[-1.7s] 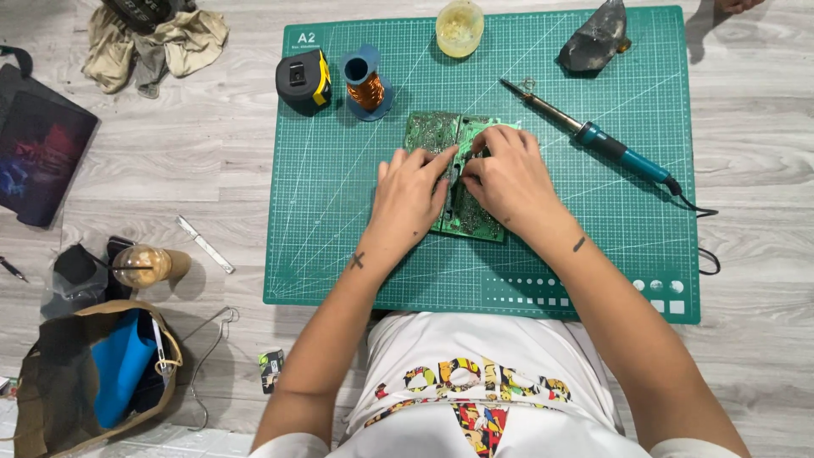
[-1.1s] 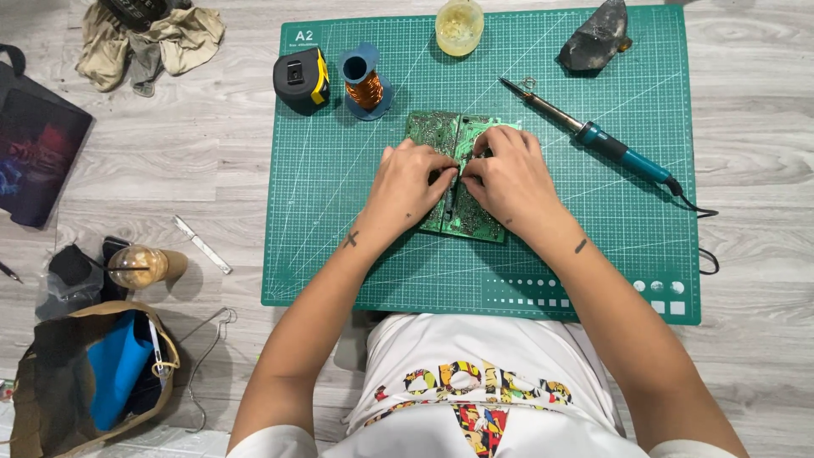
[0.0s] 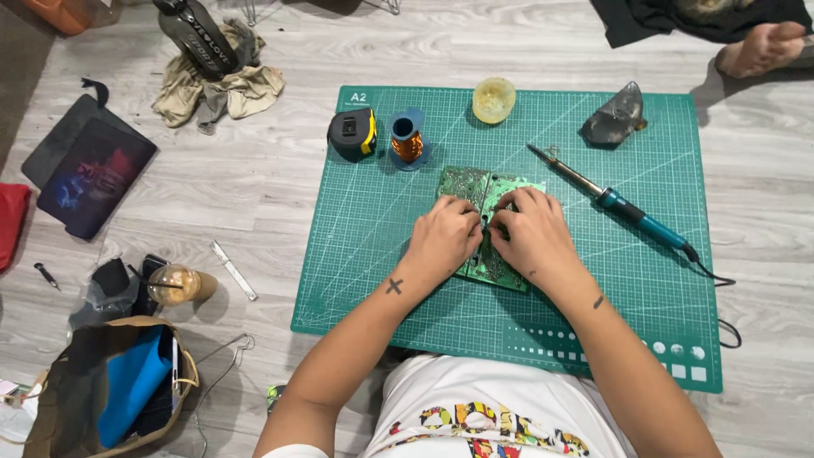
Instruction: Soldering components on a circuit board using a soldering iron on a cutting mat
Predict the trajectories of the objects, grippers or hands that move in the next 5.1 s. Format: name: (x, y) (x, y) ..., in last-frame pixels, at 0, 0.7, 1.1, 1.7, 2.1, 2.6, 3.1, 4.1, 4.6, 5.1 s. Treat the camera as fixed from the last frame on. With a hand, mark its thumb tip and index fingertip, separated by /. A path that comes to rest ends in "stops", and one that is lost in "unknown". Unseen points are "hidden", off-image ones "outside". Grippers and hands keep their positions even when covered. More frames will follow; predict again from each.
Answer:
left hand: (475, 227)/(473, 228) (474, 224)/(471, 227) (475, 225)/(472, 227) (473, 228)/(474, 230) (474, 227)/(476, 227) (475, 225)/(478, 224) (477, 226)/(478, 225) (472, 233)/(477, 227) (465, 241)/(475, 227) (475, 232)/(475, 229)

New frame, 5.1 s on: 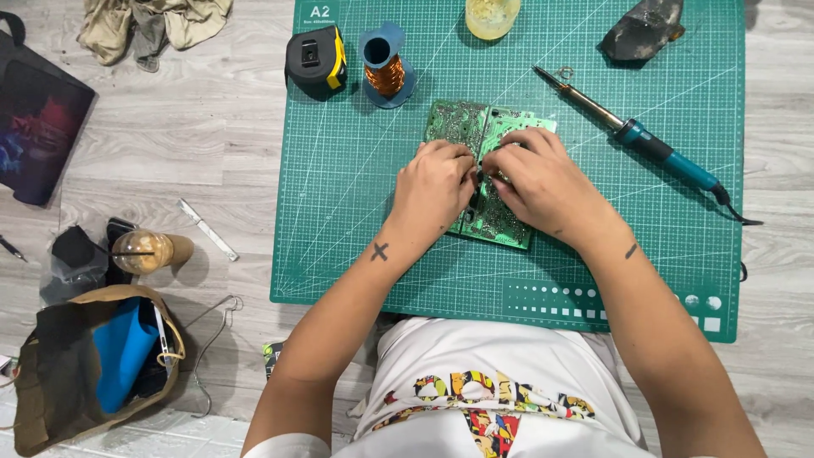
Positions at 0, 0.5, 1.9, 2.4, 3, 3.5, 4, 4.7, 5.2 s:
left hand: (471, 171)/(472, 167) (467, 171)/(472, 167) (472, 169)/(475, 169) (473, 168)/(475, 169) (473, 167)/(474, 168) (473, 172)/(472, 173) (431, 188)/(434, 175) (149, 242)/(64, 259) (171, 243)/(115, 256)
right hand: (495, 178)/(497, 168) (487, 180)/(494, 169) (514, 163)/(514, 152) (490, 180)/(494, 171) (492, 181)/(496, 171) (515, 161)/(510, 152) (516, 159)/(511, 150) (472, 167)/(474, 163) (496, 168)/(500, 157)

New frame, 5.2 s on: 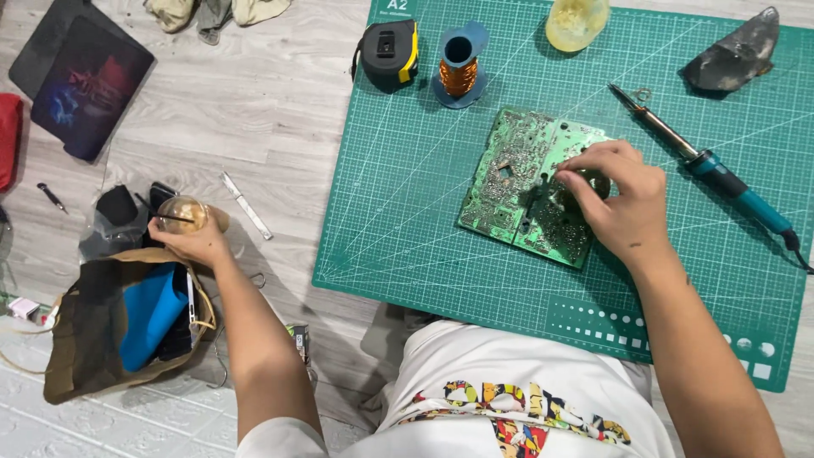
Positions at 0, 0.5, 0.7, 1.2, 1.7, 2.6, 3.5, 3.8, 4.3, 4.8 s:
plastic cup of iced coffee with straw: (189, 216) (159, 220) (314, 274) (501, 414) (500, 411) (480, 397) (196, 223) (201, 229) (232, 225) (232, 225)
left hand: (209, 214)/(156, 218) (198, 218)/(78, 216) (337, 331)/(274, 255) (453, 453)/(527, 440) outside/(523, 435) (455, 451)/(501, 420) (213, 213)/(156, 228) (231, 224)/(163, 243) (279, 177)/(302, 186) (588, 171)/(599, 147)
right hand: (559, 179)/(567, 168) (595, 172)/(606, 164) (588, 175)/(604, 160) (582, 165)/(597, 158) (598, 150)/(608, 150) (593, 151)/(607, 146) (585, 161)/(598, 157) (587, 164)/(592, 154) (588, 161)/(591, 155) (594, 160)/(600, 154)

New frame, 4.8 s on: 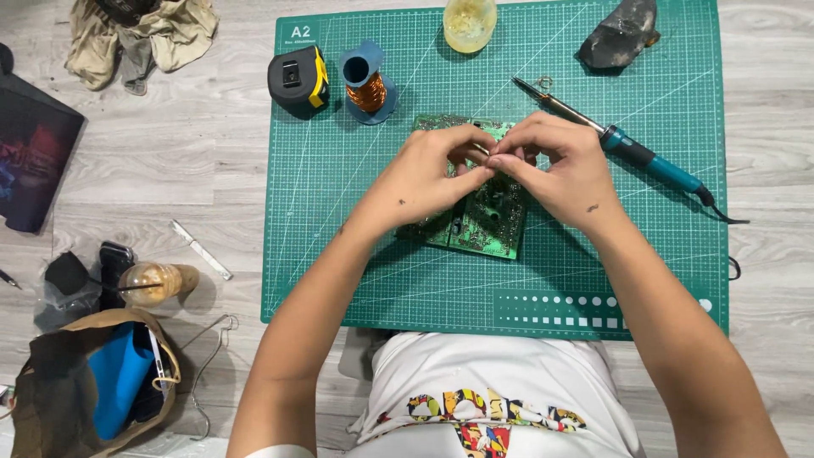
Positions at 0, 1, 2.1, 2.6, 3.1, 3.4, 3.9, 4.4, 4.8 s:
teal-handled soldering iron: (612, 137) (612, 137) (612, 137) (612, 137) (612, 137) (610, 132) (605, 126) (581, 129) (573, 133)
short piece of thin copper wire: (483, 150) (493, 150) (503, 156) (502, 155) (502, 154) (499, 155) (486, 142) (453, 116) (451, 121)
left hand: (484, 172)/(493, 147) (480, 146)/(484, 139) (500, 155)/(505, 152) (488, 153)/(494, 155) (487, 156)/(493, 156) (486, 161)/(491, 152) (474, 148)/(478, 143) (441, 125)/(441, 113) (448, 131)/(445, 116)
right hand: (494, 158)/(497, 153) (502, 157)/(502, 152) (505, 155)/(507, 158) (504, 155)/(510, 154) (517, 147)/(513, 143) (594, 140)/(617, 116) (611, 145)/(615, 115) (581, 141)/(584, 113) (570, 144)/(572, 118)

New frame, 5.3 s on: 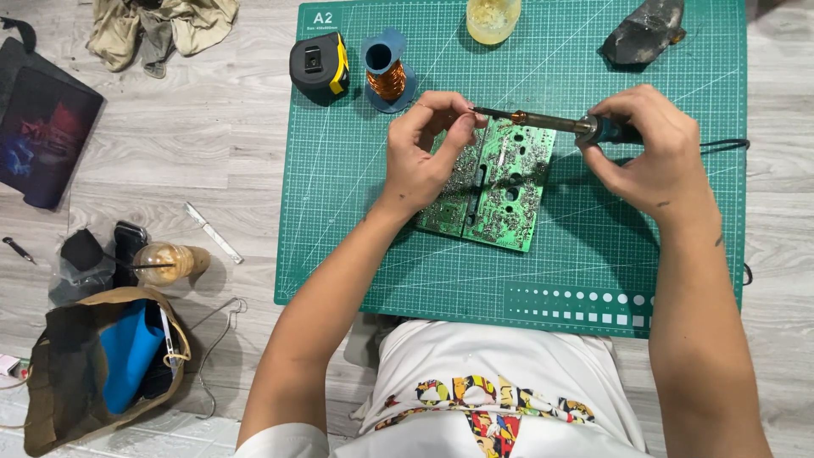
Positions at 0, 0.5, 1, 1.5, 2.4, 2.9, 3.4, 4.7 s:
teal-handled soldering iron: (595, 129) (591, 128) (606, 123) (596, 121) (586, 134) (583, 139) (582, 139) (576, 142)
left hand: (471, 124)/(472, 110) (470, 116)/(475, 105) (476, 124)/(483, 111) (469, 111)/(468, 78) (468, 109)/(474, 96) (472, 112)/(476, 105) stops
right hand: (591, 139)/(594, 113) (582, 130)/(604, 112) (599, 116)/(618, 107) (586, 126)/(602, 101) (576, 147)/(574, 111) (574, 151)/(568, 118) (575, 152)/(567, 118) (563, 157)/(563, 126)

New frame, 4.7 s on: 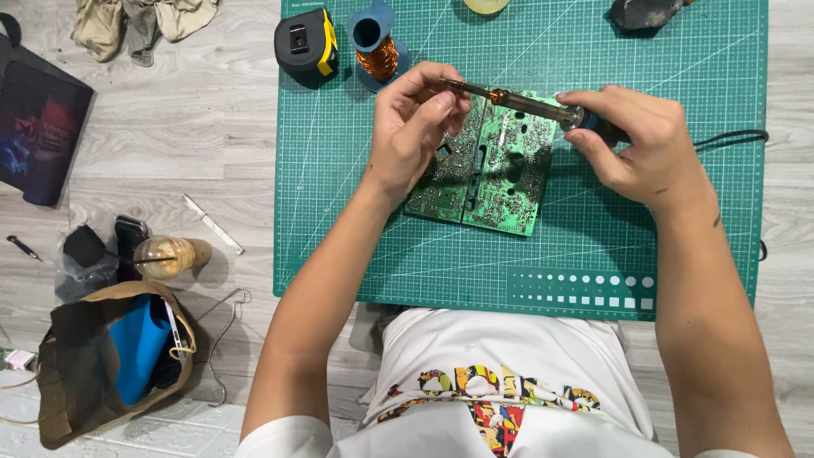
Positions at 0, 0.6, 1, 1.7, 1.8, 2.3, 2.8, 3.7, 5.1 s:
teal-handled soldering iron: (576, 117) (577, 120) (575, 122) (563, 133) (566, 136) (563, 137) (563, 131) (574, 124) (583, 115)
short piece of thin copper wire: (450, 87) (451, 93) (450, 88) (442, 131) (448, 148) (446, 134) (431, 123) (456, 115) (463, 93)
left hand: (451, 102)/(464, 82) (455, 104)/(464, 87) (457, 97)/(461, 87) (462, 133)/(459, 128) (469, 154)/(465, 146) (475, 139)/(470, 133) (474, 151)/(460, 111) (469, 129)/(469, 106) (452, 117)/(448, 97)
right hand: (564, 133)/(563, 98) (564, 135)/(564, 100) (562, 136)/(558, 104) (550, 144)/(551, 113) (553, 145)/(553, 116) (548, 149)/(542, 124) (548, 147)/(542, 120) (558, 135)/(556, 108) (560, 122)/(563, 94)

